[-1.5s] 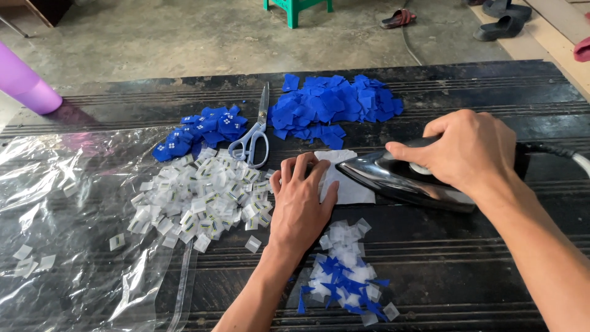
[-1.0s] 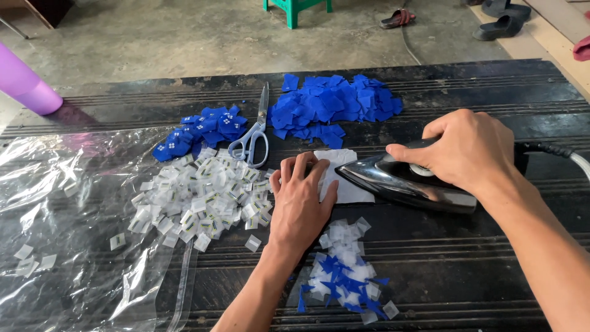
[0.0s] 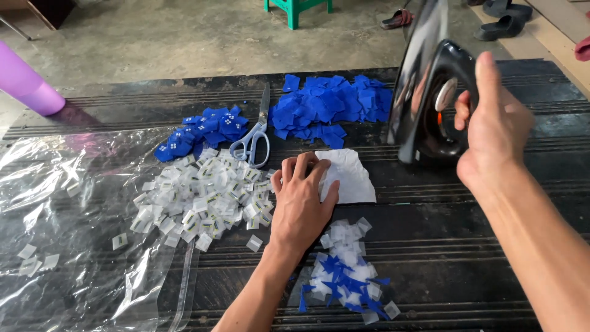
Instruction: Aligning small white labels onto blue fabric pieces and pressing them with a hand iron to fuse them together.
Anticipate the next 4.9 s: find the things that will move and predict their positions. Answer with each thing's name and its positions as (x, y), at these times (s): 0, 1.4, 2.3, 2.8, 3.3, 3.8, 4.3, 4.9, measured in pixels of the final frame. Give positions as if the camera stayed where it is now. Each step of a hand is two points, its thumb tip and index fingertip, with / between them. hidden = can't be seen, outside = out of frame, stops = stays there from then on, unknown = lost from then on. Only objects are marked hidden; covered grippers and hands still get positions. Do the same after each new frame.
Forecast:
white pressing cloth: (347, 177) (344, 175) (309, 158) (294, 156) (289, 149) stops
left hand: (337, 183)/(329, 167) (334, 201)/(335, 183) (298, 175)/(305, 159) (308, 175)/(297, 170) (326, 174)/(321, 160) (338, 187)/(332, 171) (339, 180)/(336, 173) (338, 176)/(341, 171)
right hand: (482, 54)/(469, 94) (387, 156)/(389, 160) (353, 179)/(342, 172) (352, 179)/(341, 172) (346, 179)/(346, 172) (344, 178)/(344, 164) stops

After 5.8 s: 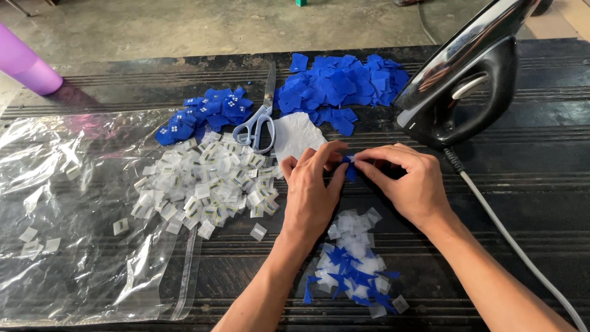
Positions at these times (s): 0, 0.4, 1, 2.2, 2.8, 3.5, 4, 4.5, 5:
blue fabric piece: (344, 123) (344, 123) (344, 123) (344, 123) (344, 123) (354, 154) (353, 155) (353, 162) (350, 162)
clear label backing film: (352, 159) (361, 152) (354, 220) hidden hidden hidden hidden hidden hidden
left hand: (345, 167)/(345, 145) (342, 162)/(342, 146) (341, 161)/(340, 152) (236, 104)/(237, 100) (315, 146)/(322, 137) (332, 175)/(348, 156) (336, 178)/(360, 164) (332, 173)/(351, 154) (329, 170)/(344, 152)
right hand: (356, 162)/(355, 155) (362, 154)/(360, 149) (363, 229)/(360, 225) (348, 161)/(348, 155) (345, 156)/(346, 144) (356, 160)/(357, 154) stops

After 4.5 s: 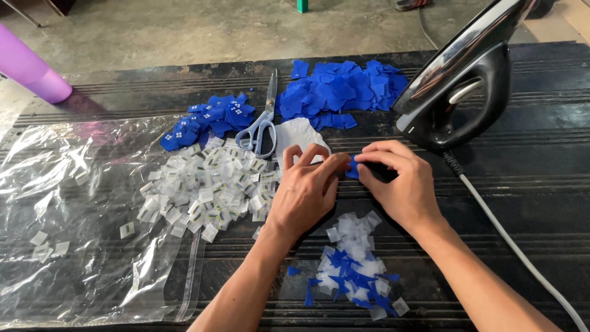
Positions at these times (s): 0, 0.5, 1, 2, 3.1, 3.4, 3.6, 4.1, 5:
small white label: hidden hidden hidden (338, 141) (360, 151) (359, 151) (358, 151) (359, 153) (354, 155)
left hand: (332, 177)/(350, 159) (329, 175)/(343, 157) (260, 183)/(251, 162) (333, 139)/(315, 125) (333, 167)/(335, 161) (311, 240)/(321, 201) (314, 233)/(319, 214) (298, 196)/(300, 189) (334, 149)/(334, 139)
right hand: (356, 168)/(356, 159) (354, 166)/(353, 158) (364, 158)/(360, 154) (357, 155)/(357, 145) (365, 155)/(364, 146) (364, 156)/(364, 148) (365, 157)/(363, 147) (363, 158)/(363, 148) (358, 161)/(359, 145)

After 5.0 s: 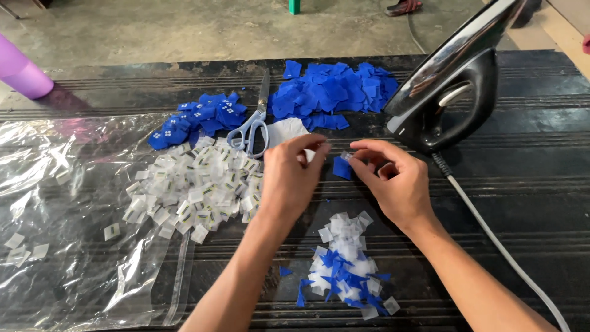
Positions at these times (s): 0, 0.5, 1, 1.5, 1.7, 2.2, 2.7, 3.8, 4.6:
left hand: (326, 150)/(327, 141) (343, 159)/(346, 153) (342, 163)/(343, 154) (344, 170)/(338, 162) (347, 172)/(340, 164) (348, 173)/(334, 162) (350, 173)/(334, 163) (349, 173)/(336, 163) (349, 166)/(337, 164)
right hand: (350, 162)/(351, 147) (350, 165)/(352, 152) (346, 167)/(345, 155) (353, 163)/(353, 155) (352, 163)/(350, 155) (348, 163)/(344, 158) (353, 163)/(350, 147) (350, 164)/(347, 147) (348, 164)/(345, 147)

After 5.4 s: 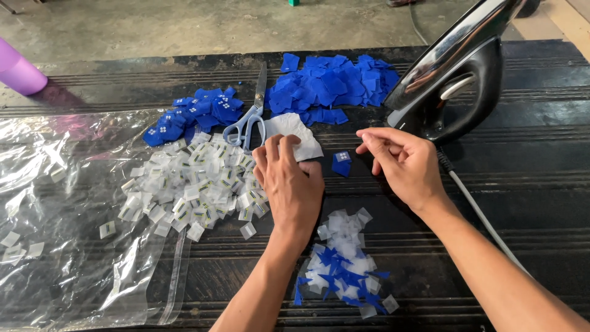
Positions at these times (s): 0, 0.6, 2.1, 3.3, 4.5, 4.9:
black and chrome iron: (451, 75) (451, 75) (451, 75) (451, 75) (430, 165) (426, 170)
white pressing cloth: (294, 134) (343, 138) (347, 161) (350, 165) stops
left hand: (303, 170)/(298, 148) (351, 169)/(359, 159) (343, 163)/(329, 144) (339, 171)/(328, 151) stops
right hand: (364, 136)/(358, 132) (371, 136)/(363, 142) (349, 160)/(353, 147) (486, 105)/(498, 121) (407, 107)/(444, 147) (397, 121)/(432, 152)

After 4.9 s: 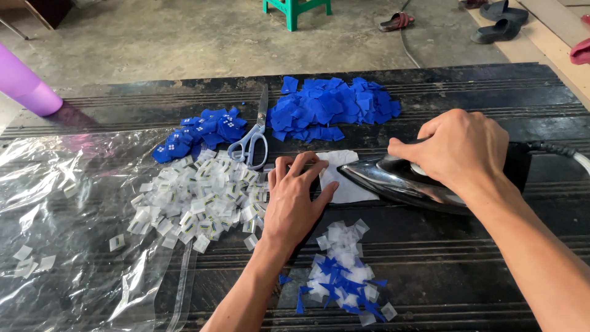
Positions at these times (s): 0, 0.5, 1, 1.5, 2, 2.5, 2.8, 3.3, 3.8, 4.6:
black and chrome iron: (417, 183) (414, 182) (414, 184) (417, 184) (417, 174) (437, 88) (444, 93) stops
white pressing cloth: (345, 181) (345, 181) (345, 181) (345, 181) (345, 181) (345, 181) (345, 181) (345, 181) (345, 181) (339, 158)
left hand: (336, 185)/(327, 166) (336, 185)/(327, 167) (336, 185)/(326, 166) (337, 185)/(326, 167) (337, 185)/(328, 166) (335, 183)/(327, 166) (334, 182)/(326, 166) (334, 182)/(326, 165) (338, 182)/(325, 158) (332, 180)/(334, 178)
right hand: (388, 138)/(421, 166) (384, 140)/(414, 151) (386, 142)/(416, 155) (390, 142)/(420, 161) (394, 132)/(420, 143) (491, 68)/(474, 81) (489, 94)/(473, 112) (486, 91)/(470, 104) (497, 113)/(492, 117) (371, 162)/(377, 170)

